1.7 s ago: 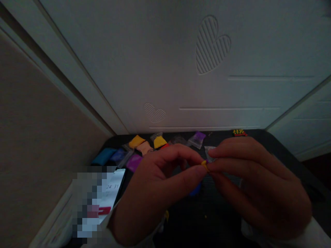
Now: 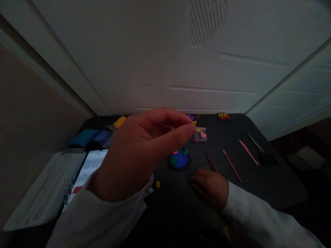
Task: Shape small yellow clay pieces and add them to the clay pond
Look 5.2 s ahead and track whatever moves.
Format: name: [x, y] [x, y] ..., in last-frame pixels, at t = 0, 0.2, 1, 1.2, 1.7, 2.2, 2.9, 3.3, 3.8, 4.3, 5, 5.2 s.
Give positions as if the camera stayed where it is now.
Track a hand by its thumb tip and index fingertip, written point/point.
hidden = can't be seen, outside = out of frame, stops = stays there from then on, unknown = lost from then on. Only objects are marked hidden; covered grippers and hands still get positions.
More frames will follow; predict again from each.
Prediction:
small yellow clay duck: [195, 125] [198, 128] [215, 136] [214, 136] [212, 133] [200, 119] [202, 125] [201, 125] [202, 128] [201, 134] [199, 128] [198, 127]
left hand: [195, 127]/[196, 125] [195, 131]/[198, 128] [207, 143]/[208, 145] [209, 143]/[212, 142] [205, 140]/[207, 134] [198, 121]/[199, 118] [201, 123]/[200, 120] [199, 126]/[199, 123] [198, 123]/[198, 120] [200, 123]/[202, 121] [203, 132]/[201, 115] [201, 129]/[199, 112]
right hand: [194, 186]/[190, 184] [198, 177]/[194, 177] [221, 145]/[217, 130] [219, 144]/[215, 129] [225, 141]/[217, 118] [206, 137]/[208, 114] [204, 138]/[206, 126] [202, 141]/[204, 125] [203, 142]/[204, 129] [203, 145]/[202, 133] [201, 143]/[200, 131] [208, 143]/[205, 125]

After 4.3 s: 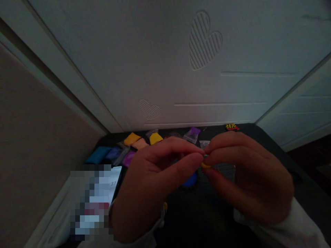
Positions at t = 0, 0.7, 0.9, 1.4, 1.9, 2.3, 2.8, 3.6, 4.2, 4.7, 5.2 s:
small yellow clay duck: [205, 165] [203, 158] [201, 159] [200, 158] [202, 158] [205, 163] [207, 164] [204, 160] [203, 159] stops
left hand: [203, 153]/[205, 153] [206, 162]/[204, 146] [205, 160]/[201, 144] [202, 159]/[199, 143] [206, 163]/[201, 148] [204, 158]/[203, 153] [205, 161]/[205, 157] [203, 162]/[200, 147] [203, 161]/[199, 145] [204, 161]/[199, 142] [202, 163]/[200, 141]
right hand: [208, 174]/[205, 165] [207, 172]/[204, 162] [213, 171]/[208, 158] [223, 166]/[214, 162] [207, 172]/[208, 159] [210, 172]/[209, 161] [211, 172]/[212, 162] [210, 171]/[210, 162] [213, 170]/[211, 161] [211, 167]/[207, 162] [211, 167]/[208, 161]

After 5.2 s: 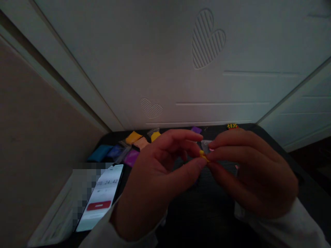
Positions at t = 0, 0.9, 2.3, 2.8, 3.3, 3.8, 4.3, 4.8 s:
small yellow clay duck: [204, 156] [206, 156] [208, 159] [209, 159] [205, 155] [206, 155] [211, 159] [211, 159]
left hand: [205, 161]/[203, 139] [206, 158]/[200, 140] [208, 152]/[199, 137] [207, 154]/[198, 139] [207, 162]/[200, 136] [206, 159]/[200, 136] [206, 167]/[202, 138] [204, 167]/[201, 133]

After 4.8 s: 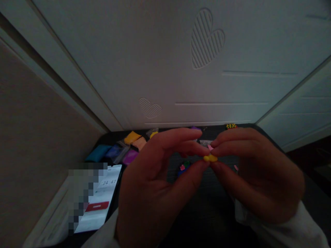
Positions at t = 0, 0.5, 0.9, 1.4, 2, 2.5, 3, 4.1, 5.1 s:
left hand: [203, 167]/[200, 132] [201, 169]/[202, 131] [201, 169]/[208, 133] [202, 169]/[203, 128] [207, 163]/[198, 129] [206, 161]/[197, 129] [209, 165]/[200, 131] [210, 166]/[202, 134] [207, 161]/[196, 131]
right hand: [214, 169]/[214, 156] [215, 168]/[214, 158] [216, 169]/[214, 157] [216, 169]/[215, 157] [217, 169]/[214, 157] [216, 169]/[214, 158] [217, 170]/[214, 160] [216, 170]/[214, 159] [219, 169]/[220, 158]

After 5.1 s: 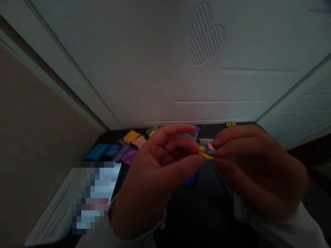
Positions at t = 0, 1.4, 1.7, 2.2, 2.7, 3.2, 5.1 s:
small yellow clay duck: [205, 154] [210, 156] [208, 154] [208, 154] [211, 156] [203, 177] [189, 209]
left hand: [205, 159]/[195, 129] [208, 161]/[197, 132] [206, 157]/[196, 131] [202, 162]/[193, 124] [202, 162]/[196, 126] [158, 139]/[149, 116] [137, 215]/[140, 204]
right hand: [218, 167]/[219, 156] [213, 167]/[213, 155] [212, 167]/[213, 153] [214, 166]/[213, 157] [214, 166]/[215, 158] [210, 187]/[206, 180] [233, 196]/[229, 184]

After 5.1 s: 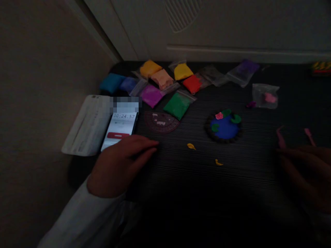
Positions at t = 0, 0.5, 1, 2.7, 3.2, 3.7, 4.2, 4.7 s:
pink tweezers: [282, 143] [293, 139] [306, 135] hidden hidden outside outside outside
left hand: [156, 153]/[159, 144] [167, 151]/[171, 147] [165, 152]/[167, 149] [247, 131]/[247, 146] [248, 136]/[243, 154] [251, 142]/[243, 139] [245, 139]/[244, 130] [249, 142]/[243, 138]

